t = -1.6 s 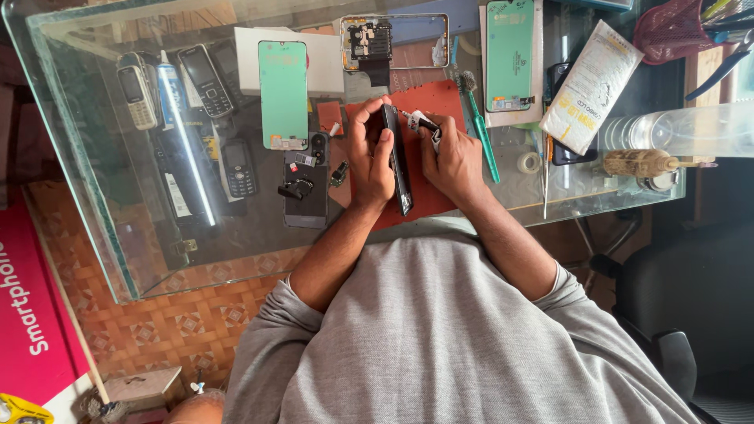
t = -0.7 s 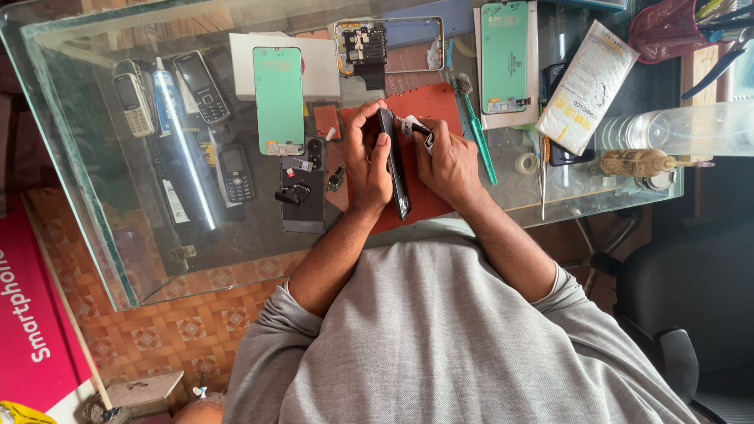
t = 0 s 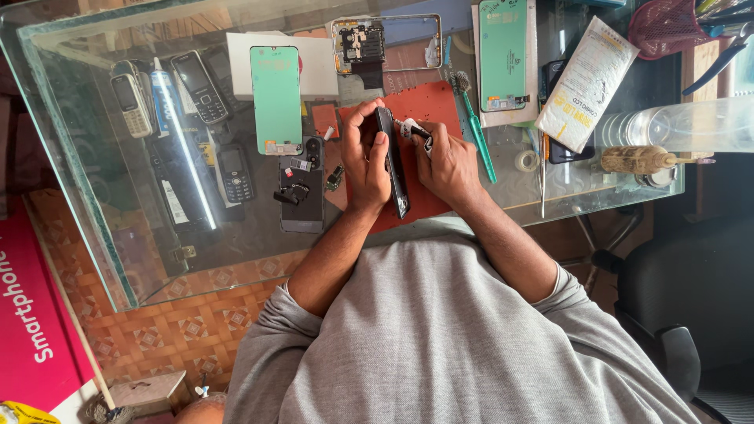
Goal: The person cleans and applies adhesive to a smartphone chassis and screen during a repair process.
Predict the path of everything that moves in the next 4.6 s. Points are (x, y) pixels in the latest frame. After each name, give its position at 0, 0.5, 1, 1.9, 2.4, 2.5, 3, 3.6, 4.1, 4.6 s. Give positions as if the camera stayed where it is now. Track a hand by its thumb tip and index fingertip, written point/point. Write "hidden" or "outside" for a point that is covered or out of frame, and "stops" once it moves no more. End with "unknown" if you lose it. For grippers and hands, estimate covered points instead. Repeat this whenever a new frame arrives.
black and white glue tube: (418, 133) (419, 136) (419, 141) (422, 149) (423, 152) (424, 154) (424, 156) (425, 161) (426, 169) (463, 147)
right hand: (416, 137)/(422, 127) (416, 140)/(422, 130) (417, 143)/(423, 133) (420, 151)/(425, 140) (421, 156)/(427, 146) (422, 157)/(427, 147) (422, 160)/(428, 150) (423, 165)/(429, 154) (425, 172)/(431, 163) (456, 152)/(458, 137)

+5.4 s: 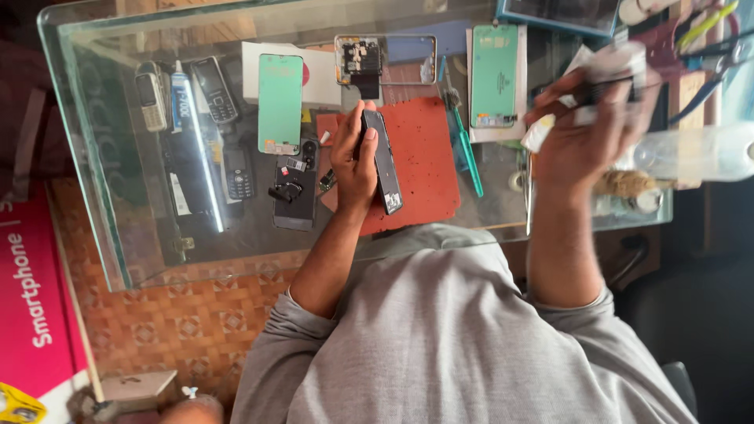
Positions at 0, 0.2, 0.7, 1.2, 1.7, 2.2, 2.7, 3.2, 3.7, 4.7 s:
black and white glue tube: (613, 80) (503, 119) (420, 165) (417, 167) (417, 169) (417, 170) (417, 174) (417, 178) (419, 182) (421, 194)
right hand: (606, 94)/(591, 75) (501, 121)/(499, 117) (416, 167)/(421, 156) (413, 169)/(418, 158) (414, 170)/(418, 161) (413, 172)/(419, 164) (413, 175)/(419, 166) (414, 179)/(420, 172) (415, 184)/(421, 176) (419, 195)/(424, 187)

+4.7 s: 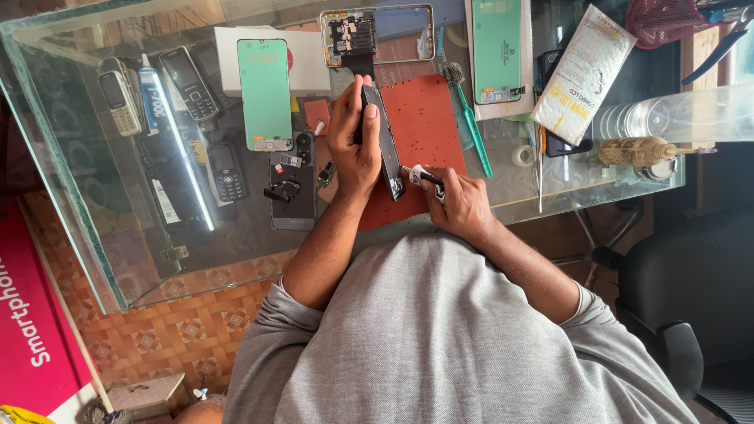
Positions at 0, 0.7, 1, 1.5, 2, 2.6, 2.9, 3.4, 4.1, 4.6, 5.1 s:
black smartphone chassis: (384, 141) (384, 141) (384, 141) (383, 141) (383, 140) (380, 143) (369, 143) (363, 147) (357, 140) (362, 137) (363, 137)
black and white glue tube: (429, 180) (431, 189) (431, 190) (432, 194) (433, 197) (457, 187) (464, 166) (439, 128) (435, 135) (414, 126) (414, 126)
left hand: (371, 108)/(361, 78) (370, 109)/(361, 78) (370, 108)/(360, 77) (369, 107)/(359, 77) (369, 106)/(359, 76) (364, 108)/(352, 78) (359, 116)/(353, 123) (345, 130)/(346, 126) (370, 162)/(310, 130) (378, 164)/(331, 126) (379, 163)/(332, 126)
right hand: (426, 181)/(431, 172) (428, 189)/(434, 180) (429, 191)/(435, 181) (430, 196)/(435, 186) (431, 199)/(436, 191) (449, 189)/(450, 184) (460, 164)/(454, 149) (445, 125)/(442, 114) (432, 135)/(433, 119) (411, 128)/(414, 119) (413, 129)/(415, 120)

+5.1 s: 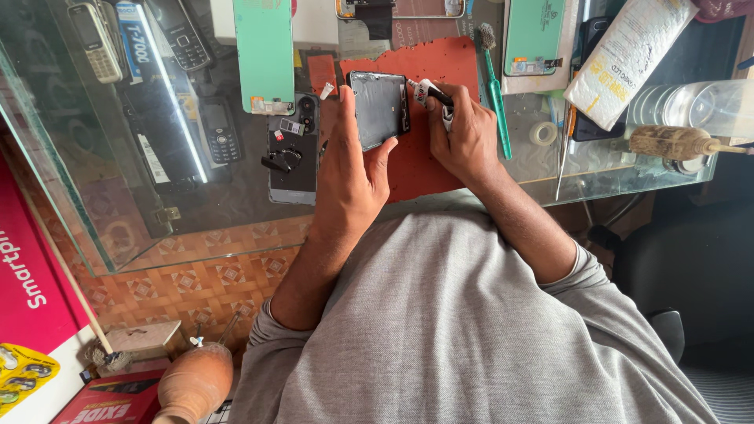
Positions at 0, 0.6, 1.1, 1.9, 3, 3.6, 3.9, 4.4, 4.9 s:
black and white glue tube: (435, 97) (435, 99) (435, 103) (438, 111) (440, 124) (441, 132) (441, 136) (441, 140) (481, 119)
right hand: (433, 100)/(437, 90) (433, 101)/(438, 94) (434, 105)/(440, 97) (436, 113)/(441, 104) (437, 126)/(443, 118) (439, 133)/(444, 125) (439, 138)/(443, 128) (440, 141)/(442, 132) (475, 123)/(467, 121)

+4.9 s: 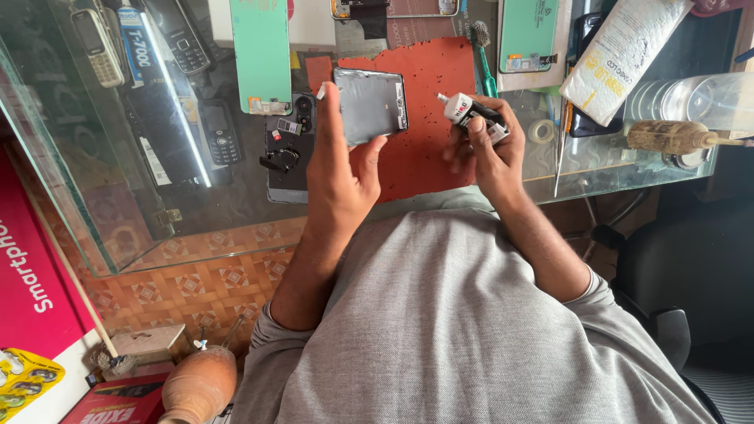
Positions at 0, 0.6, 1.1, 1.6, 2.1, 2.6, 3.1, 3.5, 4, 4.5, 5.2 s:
black smartphone chassis: (370, 105) (379, 135) (395, 116) (397, 109) (404, 111) stops
black and white glue tube: (476, 117) (499, 150) (469, 120) (478, 86) (465, 78) (444, 73) (436, 73) (435, 73) (433, 75) (433, 77) (435, 83)
left hand: (380, 137)/(327, 92) (268, 130)/(355, 118) (321, 113)/(379, 114) (384, 121)/(383, 104) (396, 120)/(385, 82) (400, 122)/(385, 77) stops
right hand: (470, 121)/(462, 119) (506, 144)/(486, 142) (467, 111)/(454, 116) (472, 81)/(469, 71) (460, 75)/(452, 77) (440, 74)/(449, 75) (431, 77)/(440, 69) (429, 77)/(438, 66) (429, 79)/(437, 69) (429, 82)/(437, 73) (430, 87)/(438, 76)

